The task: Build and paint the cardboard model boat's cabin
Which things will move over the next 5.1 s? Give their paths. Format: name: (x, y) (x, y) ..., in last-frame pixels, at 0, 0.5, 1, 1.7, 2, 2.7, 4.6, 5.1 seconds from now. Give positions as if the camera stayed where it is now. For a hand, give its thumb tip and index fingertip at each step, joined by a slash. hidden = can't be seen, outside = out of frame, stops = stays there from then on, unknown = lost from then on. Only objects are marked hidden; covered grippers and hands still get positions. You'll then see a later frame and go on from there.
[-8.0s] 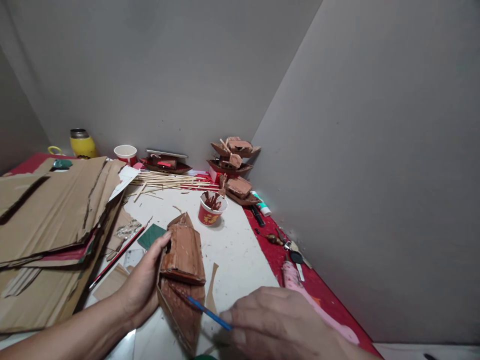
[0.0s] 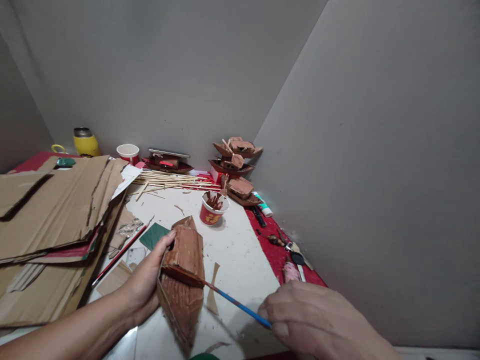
brown cardboard model boat: (181, 275) (179, 272) (181, 276) (183, 277) (183, 277) (185, 279) (194, 327) (212, 264)
blue paintbrush: (247, 311) (251, 314) (230, 310) (224, 317) (221, 312) (213, 313) (229, 274) (257, 241)
left hand: (178, 232)/(189, 233) (178, 235)/(192, 239) (179, 237)/(184, 233) (180, 237)/(192, 243) (180, 235)/(194, 243) (183, 238)/(197, 248) unknown
right hand: (273, 328)/(271, 347) (282, 333)/(270, 345) (268, 340)/(242, 335) outside/(240, 344) (253, 357)/(234, 338) (240, 354)/(220, 332) outside/(223, 281) (237, 304)/(249, 243)

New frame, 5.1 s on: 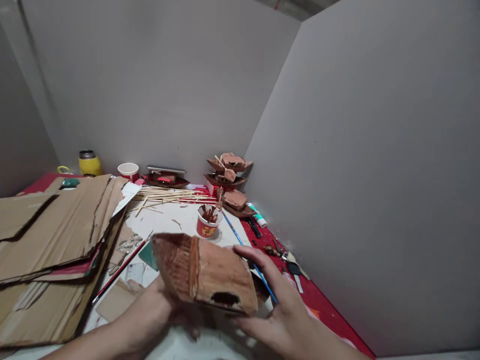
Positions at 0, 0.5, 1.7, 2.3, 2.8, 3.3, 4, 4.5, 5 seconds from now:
brown cardboard model boat: (206, 275) (201, 277) (183, 275) (184, 271) (184, 271) (184, 269) (182, 266) (186, 274) (182, 271)
blue paintbrush: (246, 252) (234, 260) (260, 292) (228, 211) (229, 208) (230, 208) (246, 227) (254, 283) (256, 284)
left hand: (208, 326)/(213, 280) (205, 304)/(206, 255) (174, 251)/(191, 256) (174, 250)/(190, 251) (173, 253)/(190, 251) (174, 251)/(191, 251) (172, 248)/(188, 251) (175, 254)/(190, 254) (173, 253)/(190, 253)
right hand: (231, 315)/(237, 254) (214, 315)/(227, 256) (303, 317)/(271, 299) (223, 207)/(223, 215) (231, 201)/(230, 208) (231, 200)/(232, 208) (262, 220)/(260, 227) (274, 281)/(263, 282) (281, 283)/(268, 285)

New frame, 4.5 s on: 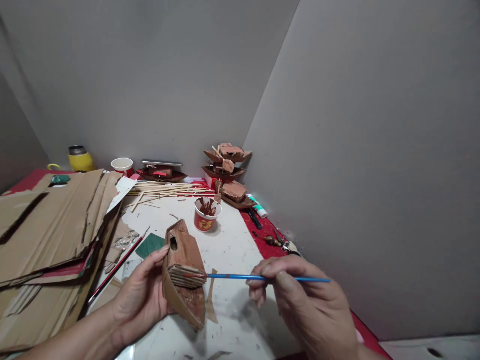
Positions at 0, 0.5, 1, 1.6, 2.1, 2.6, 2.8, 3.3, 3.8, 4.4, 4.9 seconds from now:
blue paintbrush: (257, 278) (259, 279) (244, 295) (229, 303) (226, 309) (243, 314) (238, 305) (248, 307) (258, 309) (250, 309) (288, 263)
right hand: (278, 275)/(266, 277) (286, 277)/(272, 280) (268, 311)/(253, 299) (266, 336)/(240, 318) (267, 349)/(235, 330) (285, 347)/(261, 324) (275, 341)/(257, 320) unknown

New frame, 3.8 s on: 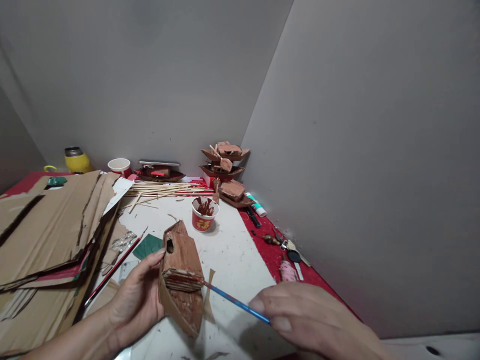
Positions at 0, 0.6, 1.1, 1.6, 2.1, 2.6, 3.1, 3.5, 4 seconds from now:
blue paintbrush: (251, 311) (244, 311) (283, 263) (217, 204) (229, 202) (248, 223) (245, 273) (255, 280) (250, 291)
right hand: (292, 345)/(265, 333) (284, 347)/(256, 333) (306, 276)/(292, 264) (212, 207)/(212, 213) (230, 197)/(232, 202) (266, 220)/(262, 220) (273, 276)/(265, 274) (279, 280)/(269, 283) (284, 306)/(268, 297)

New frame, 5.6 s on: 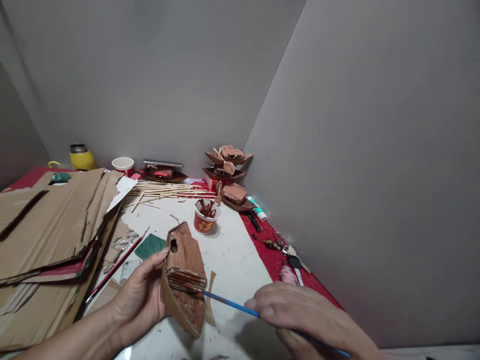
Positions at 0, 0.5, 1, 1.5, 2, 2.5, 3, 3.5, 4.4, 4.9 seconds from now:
brown cardboard model boat: (184, 275) (187, 282) (185, 282) (185, 284) (186, 287) (183, 282) (182, 279) (182, 282) (182, 279) (181, 276)
blue paintbrush: (247, 310) (245, 316) (241, 322) (242, 324) (231, 327) (254, 325) (261, 319) (248, 323) (259, 323) (254, 213)

